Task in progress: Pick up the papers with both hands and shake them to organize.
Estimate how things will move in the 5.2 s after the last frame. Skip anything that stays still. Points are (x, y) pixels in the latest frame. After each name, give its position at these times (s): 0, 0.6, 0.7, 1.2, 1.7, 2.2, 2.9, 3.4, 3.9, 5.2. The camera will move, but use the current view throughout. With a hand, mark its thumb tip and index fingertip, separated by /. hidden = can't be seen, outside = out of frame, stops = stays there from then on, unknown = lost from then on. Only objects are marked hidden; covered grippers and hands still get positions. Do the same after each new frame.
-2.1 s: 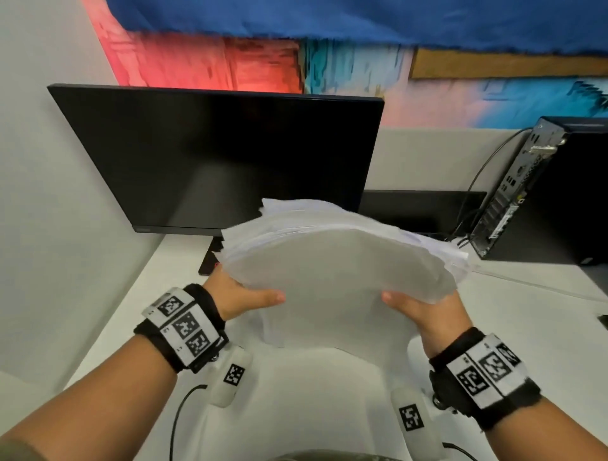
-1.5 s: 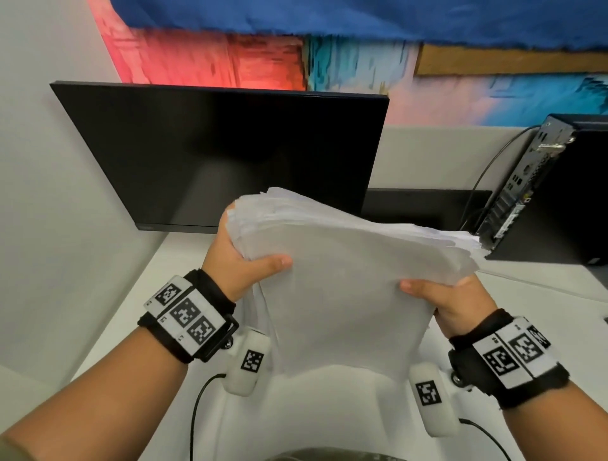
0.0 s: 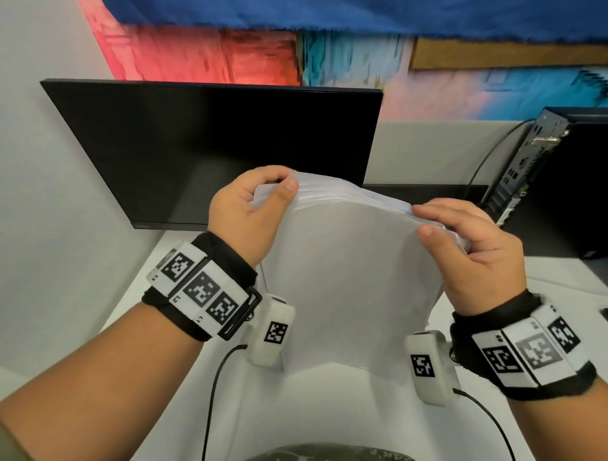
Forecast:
stack of white papers: (350, 276) (345, 277) (346, 277) (348, 276) (342, 275) (348, 279) (378, 276) (395, 276) (399, 270) (401, 270)
single white paper sheet: hidden hidden hidden hidden hidden (248, 291) (241, 219) (229, 187) (205, 170) (223, 205)
left hand: (295, 179)/(299, 172) (259, 182)/(265, 189) (283, 203)/(269, 187) (300, 241)/(295, 219) (265, 285)/(249, 237) (244, 285)/(242, 278) (209, 152)/(216, 152) (144, 131)/(156, 132) (74, 72)/(91, 66) (172, 105)/(182, 105)
right hand: (422, 225)/(416, 207) (402, 264)/(411, 229) (405, 253)/(417, 237) (392, 267)/(408, 235) (392, 271)/(397, 239) (417, 275)/(413, 239) (429, 243)/(446, 226) (448, 244)/(460, 220) (455, 236)/(472, 217) (463, 234)/(474, 206)

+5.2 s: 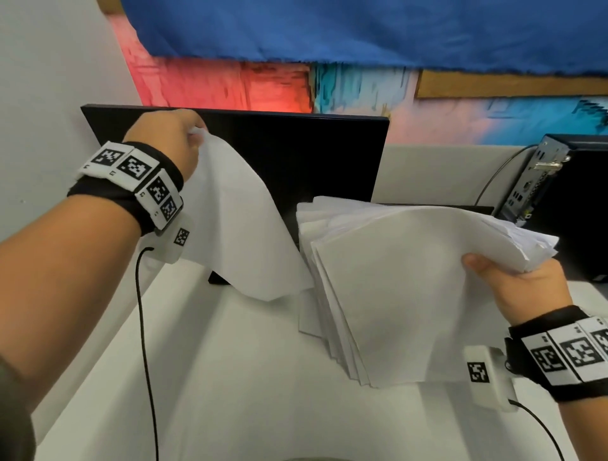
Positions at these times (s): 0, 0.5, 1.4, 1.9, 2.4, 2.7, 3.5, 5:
stack of white papers: (407, 287) (348, 287) (338, 256) (337, 271) (327, 291) (331, 294) (332, 296) (362, 298)
single white paper sheet: (237, 221) (310, 194) hidden hidden hidden hidden hidden hidden
left hand: (197, 130)/(205, 130) (309, 154)/(317, 151) (272, 249)/(267, 204) (290, 244)/(289, 233) (282, 245)/(288, 212) (281, 249)/(263, 217) (274, 247)/(278, 229) (243, 292)/(237, 269)
right hand: (466, 254)/(477, 227) (402, 240)/(408, 197) (399, 226)/(417, 222) (389, 238)/(404, 229) (396, 224)/(390, 198) (399, 233)/(404, 219) (392, 244)/(386, 236) (453, 279)/(442, 256)

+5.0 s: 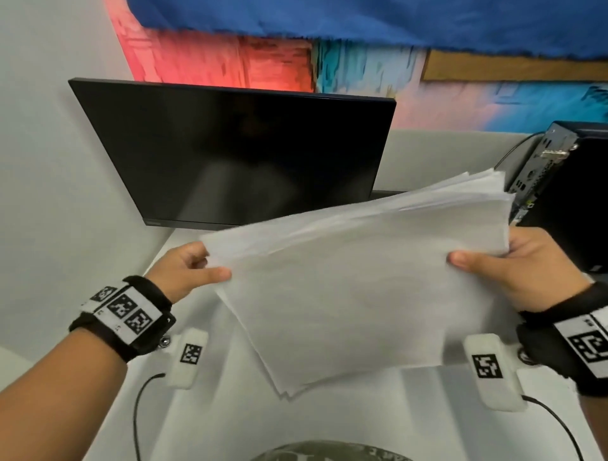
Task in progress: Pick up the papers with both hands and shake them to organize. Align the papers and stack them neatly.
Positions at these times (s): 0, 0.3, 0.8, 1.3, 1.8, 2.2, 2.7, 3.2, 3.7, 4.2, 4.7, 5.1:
stack of white papers: (366, 285) (355, 233) (341, 302) (339, 304) (341, 310) (341, 306) (338, 299) (337, 293) (330, 301) (334, 303) (330, 267) (334, 287)
left hand: (242, 278)/(236, 255) (261, 261)/(249, 241) (262, 294)/(252, 282) (250, 257)/(253, 254) (250, 253)/(257, 255) (274, 290)/(258, 271) (270, 285)/(257, 278) (253, 284)/(241, 259) (252, 267)/(245, 249) (239, 277)/(242, 257) (270, 303)/(256, 290) (265, 304)/(254, 296)
right hand: (462, 267)/(450, 243) (444, 240)/(449, 236) (418, 322)/(422, 313) (448, 276)/(435, 277) (439, 263)/(432, 264) (442, 299)/(426, 277) (395, 337)/(413, 282) (426, 296)/(433, 278) (410, 281)/(421, 268) (407, 311)/(414, 302) (390, 309)/(407, 296) (401, 304)/(409, 296)

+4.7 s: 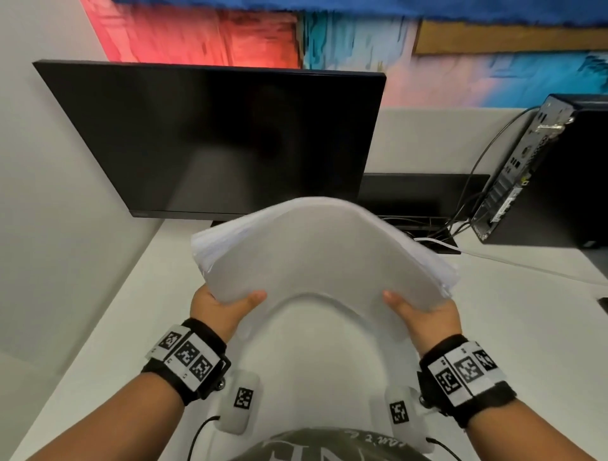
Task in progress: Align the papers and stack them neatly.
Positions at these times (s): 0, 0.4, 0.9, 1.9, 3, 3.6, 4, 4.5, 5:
stack of white papers: (321, 252) (326, 272) (321, 278) (321, 281) (325, 280) (323, 278) (323, 278) (328, 300) (324, 303)
left hand: (262, 292)/(247, 279) (257, 293)/(244, 285) (227, 243)/(234, 237) (231, 245)/(221, 234) (257, 269)/(239, 253) (236, 239)/(238, 244) (253, 256)/(240, 244) (255, 301)/(248, 260) (252, 292)/(249, 268)
right hand: (383, 292)/(400, 278) (394, 287)/(402, 278) (417, 247)/(409, 252) (418, 244)/(413, 249) (397, 266)/(410, 264) (418, 238)/(409, 248) (388, 268)/(400, 250) (407, 300)/(401, 270) (402, 296)/(403, 274)

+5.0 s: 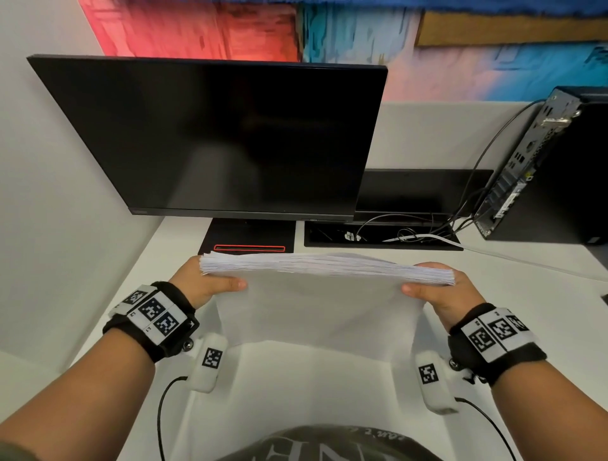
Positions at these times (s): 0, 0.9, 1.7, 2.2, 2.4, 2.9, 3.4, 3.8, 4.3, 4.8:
stack of white papers: (325, 301) (323, 260) (338, 249) (318, 234) (319, 236) (335, 227) (335, 248) (334, 248) (336, 240) (339, 254)
left hand: (252, 290)/(249, 266) (292, 231)/(277, 224) (273, 227)/(270, 234) (247, 191)/(247, 183) (262, 229)/(262, 213) (292, 247)/(282, 234) (284, 223)/(279, 181) (282, 219)/(274, 196) (293, 210)/(281, 197) (261, 165)/(273, 167)
right hand: (404, 294)/(405, 272) (396, 275)/(409, 267) (399, 214)/(428, 196) (361, 279)/(357, 259) (366, 273)/(364, 259) (372, 245)/(393, 227) (390, 214)/(414, 166) (402, 205)/(409, 170) (388, 208)/(402, 186) (430, 173)/(421, 185)

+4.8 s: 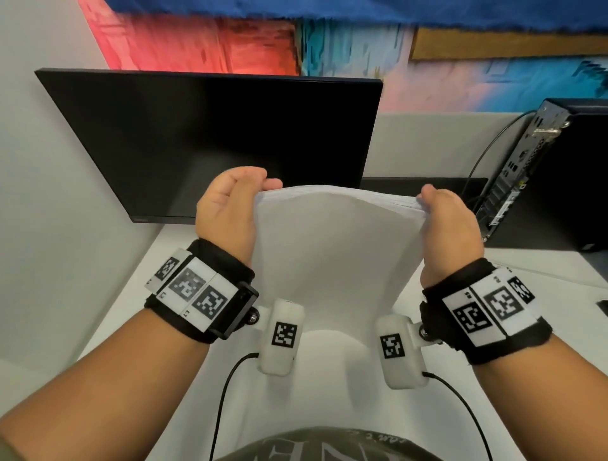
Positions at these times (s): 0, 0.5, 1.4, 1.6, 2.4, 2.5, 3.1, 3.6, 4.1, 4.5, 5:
stack of white papers: (337, 261) (333, 254) (337, 256) (339, 263) (322, 260) (325, 255) (320, 283) (328, 281) (322, 310) (327, 294) (349, 296)
left hand: (261, 175)/(273, 177) (303, 225)/(290, 210) (303, 238)/(296, 229) (342, 243)/(332, 241) (223, 251)/(217, 243) (230, 260)/(221, 248) (228, 244)/(232, 245) (266, 275)/(256, 258) (258, 297)/(253, 287) (285, 271)/(228, 196) (321, 256)/(317, 257)
right hand: (425, 182)/(416, 194) (366, 230)/(388, 204) (380, 213)/(442, 161) (338, 229)/(334, 192) (407, 251)/(417, 242) (399, 262)/(413, 252) (409, 258)/(405, 263) (386, 280)/(397, 273) (396, 313)/(389, 287) (382, 289)/(388, 272) (385, 288)/(389, 277)

